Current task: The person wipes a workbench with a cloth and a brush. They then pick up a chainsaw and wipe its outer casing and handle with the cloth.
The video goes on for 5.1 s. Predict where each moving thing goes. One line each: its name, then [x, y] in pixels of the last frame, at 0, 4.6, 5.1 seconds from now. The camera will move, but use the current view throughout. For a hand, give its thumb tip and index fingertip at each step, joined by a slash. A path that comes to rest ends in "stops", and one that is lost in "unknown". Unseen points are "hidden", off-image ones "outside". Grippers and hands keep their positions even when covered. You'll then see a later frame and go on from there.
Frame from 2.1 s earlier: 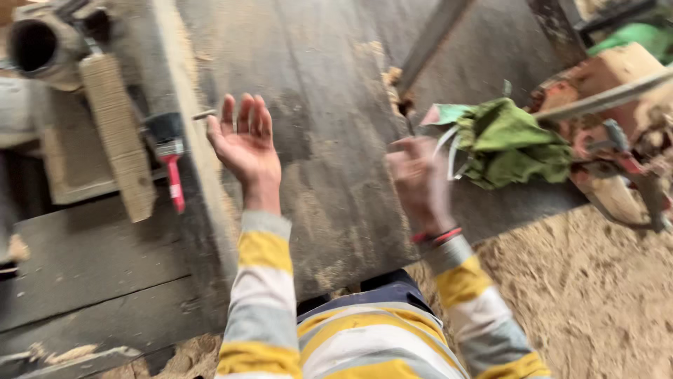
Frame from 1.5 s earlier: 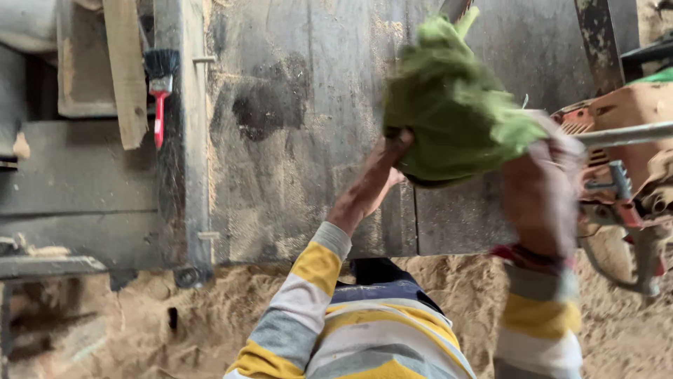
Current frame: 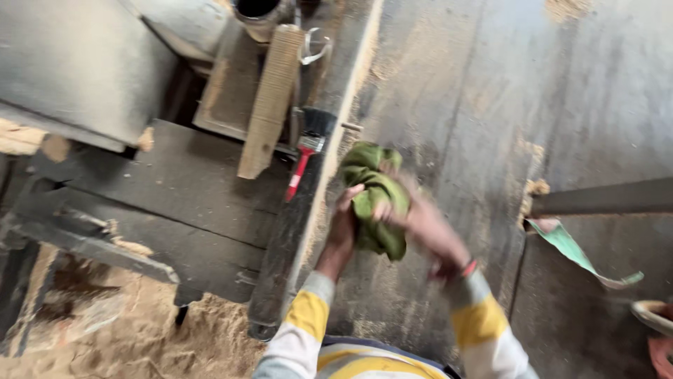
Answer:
green cloth: [375, 198] outside [324, 173]
paintbrush with red handle: [309, 145] outside [289, 65]
left hand: [361, 187]/[376, 182] [330, 14]/[338, 25] [296, 86]/[301, 98]
right hand: [380, 206]/[385, 166] [352, 20]/[355, 8] [331, 171]/[334, 161]

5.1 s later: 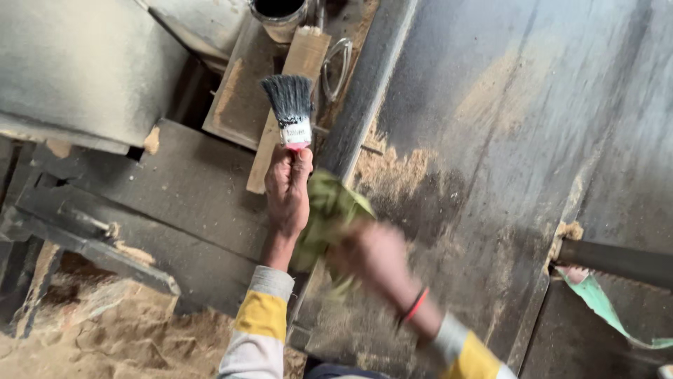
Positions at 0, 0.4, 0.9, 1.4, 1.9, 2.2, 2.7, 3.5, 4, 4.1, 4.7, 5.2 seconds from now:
green cloth: [328, 223] [333, 138] [311, 199] [374, 152] [414, 81] [407, 96] [392, 168] [356, 291] [495, 83] [474, 83] [395, 308] [481, 126]
paintbrush with red handle: [294, 126] [264, 157] [265, 167] [332, 145] [336, 145] [337, 146] [332, 149] [334, 157] [353, 141] [356, 141] [332, 201] [313, 248]
left hand: [300, 148]/[307, 155] [277, 181]/[283, 193] [276, 195]/[288, 194] [339, 166]/[348, 159] [342, 165]/[351, 158] [344, 166]/[350, 159] [339, 170]/[348, 164] [340, 177]/[346, 171] [358, 161]/[359, 158] [360, 160]/[360, 158] [370, 135]/[366, 137] [317, 268]/[311, 244]
right hand: [336, 221]/[340, 210] [318, 191]/[322, 180] [310, 257]/[310, 240] [371, 167]/[369, 159] [408, 94]/[398, 98] [397, 104]/[393, 104] [385, 171]/[381, 164] [376, 294]/[375, 283] [479, 81]/[496, 57] [456, 83]/[464, 61] [347, 344]/[347, 324] [507, 145]/[513, 119]

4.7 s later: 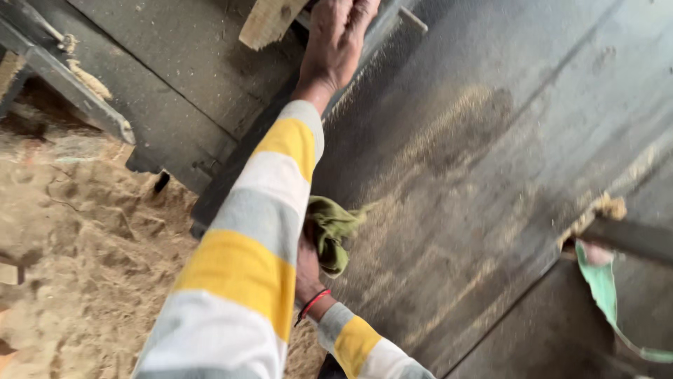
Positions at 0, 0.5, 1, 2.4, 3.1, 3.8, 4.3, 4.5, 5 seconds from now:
green cloth: [331, 232] [495, 58] [258, 264] [242, 346] [217, 148] outside outside outside [357, 80]
paintbrush with red handle: [299, 69] [262, 112] [272, 107] [282, 136] [54, 40] [183, 33] [200, 68] [204, 79] [204, 79]
left hand: outside/[364, 5] [255, 136]/[259, 112] [259, 136]/[261, 110] [271, 167]/[275, 152] [125, 104]/[107, 119] [161, 58]/[196, 62] [198, 61]/[191, 58] outside [302, 30]/[333, 22]
right hand: [270, 248]/[277, 230] [513, 89]/[533, 60] [301, 259]/[294, 234] [272, 341]/[265, 322] [241, 80]/[260, 71] outside outside outside [393, 108]/[395, 76]

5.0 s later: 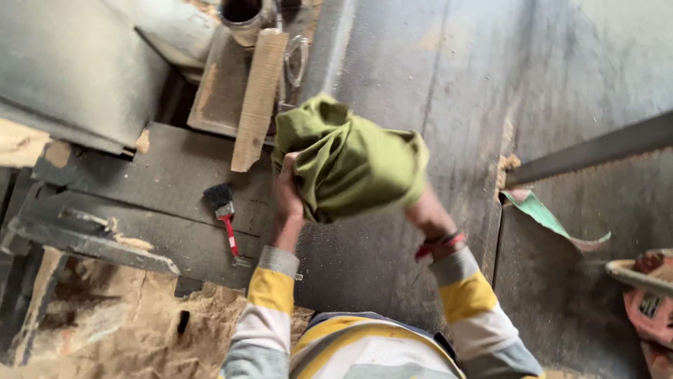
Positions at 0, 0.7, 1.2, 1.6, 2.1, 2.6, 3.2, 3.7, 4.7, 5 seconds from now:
green cloth: [349, 160] [429, 169] [454, 147] [548, 124] [401, 140] [467, 5] [413, 97] [353, 30] [364, 316] [418, 186]
left hand: [303, 152]/[311, 139] [405, 154]/[428, 149] [440, 127]/[450, 125] [384, 80]/[366, 51] [395, 77]/[370, 48] [404, 77]/[374, 54] [396, 73]/[368, 48] [358, 71]/[329, 47] [367, 242]/[334, 202] [352, 317]/[323, 268]
right hand: [382, 161]/[372, 146] [426, 175]/[436, 154] [474, 145]/[487, 135] [525, 105]/[555, 109] [406, 145]/[393, 129] outside [434, 79]/[416, 73] [341, 69]/[340, 54] [340, 370]/[327, 350] [468, 171]/[448, 169]

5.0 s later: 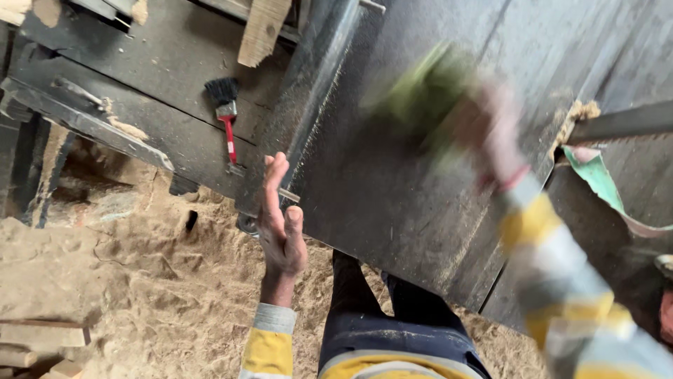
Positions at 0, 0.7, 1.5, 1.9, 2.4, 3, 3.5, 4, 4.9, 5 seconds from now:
green cloth: [429, 97] [405, 127] [349, 205] [518, 104] [505, 136] [498, 165] [483, 75] [627, 235] [608, 155] [585, 153]
green and pink sandpaper strip: [605, 189] [605, 189] [583, 197] [546, 246] [541, 247] [539, 240] [486, 74] outside stops
left hand: [291, 210]/[282, 161] [329, 194]/[331, 156] [354, 205]/[376, 177] [545, 108]/[574, 92] [543, 133]/[545, 118] [489, 211]/[524, 154] [468, 74]/[474, 44] [508, 166]/[504, 146] [526, 186]/[515, 153] [526, 188]/[518, 153]
right hand: [495, 84]/[471, 79] [439, 141]/[445, 115] [579, 205]/[614, 197] [548, 235]/[558, 240] [546, 239]/[554, 246] [547, 238]/[555, 246] [530, 122]/[523, 119] [618, 239]/[655, 226] [594, 154]/[590, 147] [597, 160]/[595, 146]

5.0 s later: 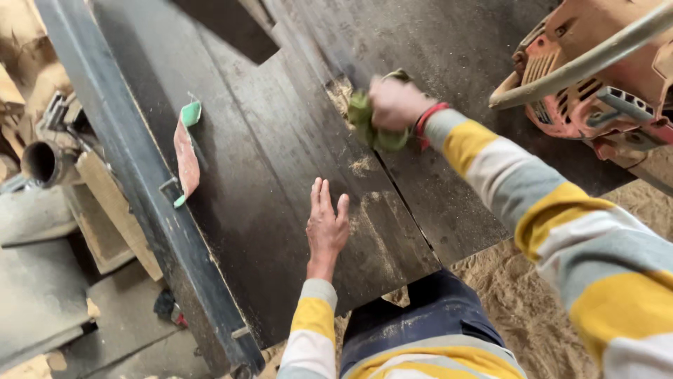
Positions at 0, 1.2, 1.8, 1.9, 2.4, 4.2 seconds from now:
green cloth: [379, 114] [404, 206] [277, 263] [245, 242] [553, 336] [566, 284]
left hand: [344, 194]/[323, 178] [395, 235]/[378, 200] [225, 251]/[224, 225] [195, 253]/[190, 230] [358, 285]/[352, 245] [344, 265]/[328, 227]
right hand: [386, 112]/[382, 101] [389, 239]/[372, 219] [261, 269]/[254, 251] [225, 261]/[217, 239] [556, 318]/[576, 302] [601, 280]/[613, 269]

